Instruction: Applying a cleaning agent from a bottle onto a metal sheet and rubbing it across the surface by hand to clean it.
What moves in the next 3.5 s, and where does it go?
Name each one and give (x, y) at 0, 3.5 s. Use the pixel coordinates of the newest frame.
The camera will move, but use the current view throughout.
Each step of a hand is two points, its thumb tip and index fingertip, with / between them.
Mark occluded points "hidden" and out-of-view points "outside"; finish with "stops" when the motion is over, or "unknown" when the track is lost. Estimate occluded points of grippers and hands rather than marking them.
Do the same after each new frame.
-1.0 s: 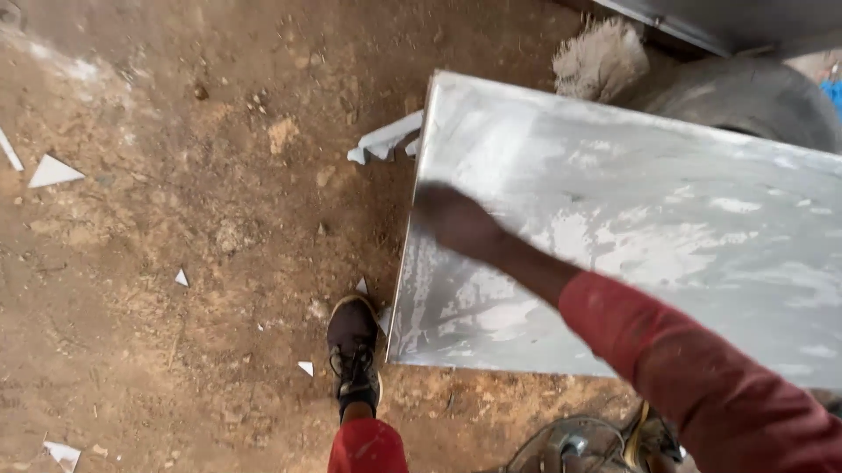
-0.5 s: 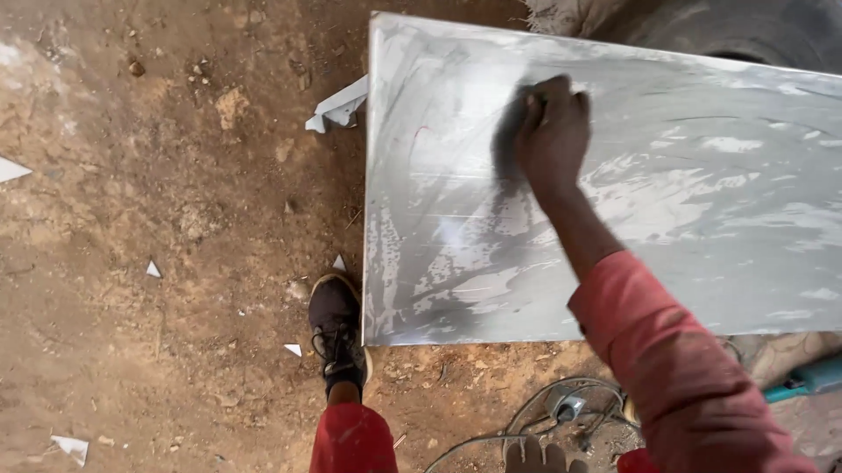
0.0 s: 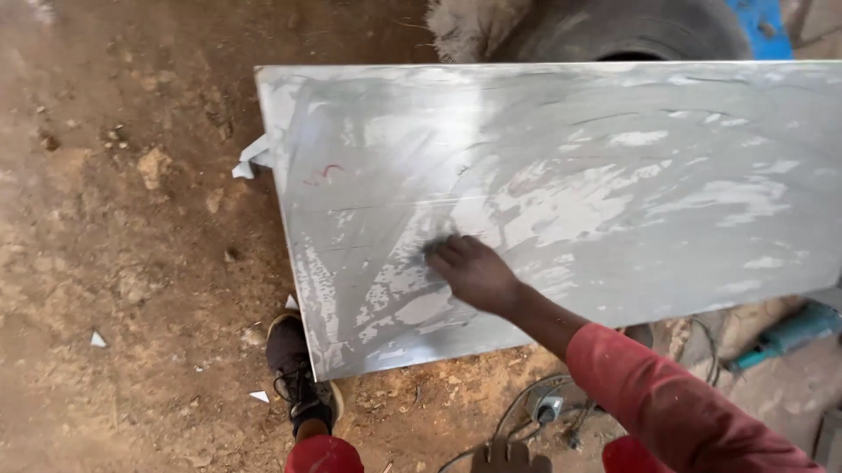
small dark scrubbing pad: (435, 247) (405, 144)
left hand: (544, 456)/(530, 456) (538, 446)/(533, 409)
right hand: (447, 244)/(434, 233) (432, 162)/(420, 143)

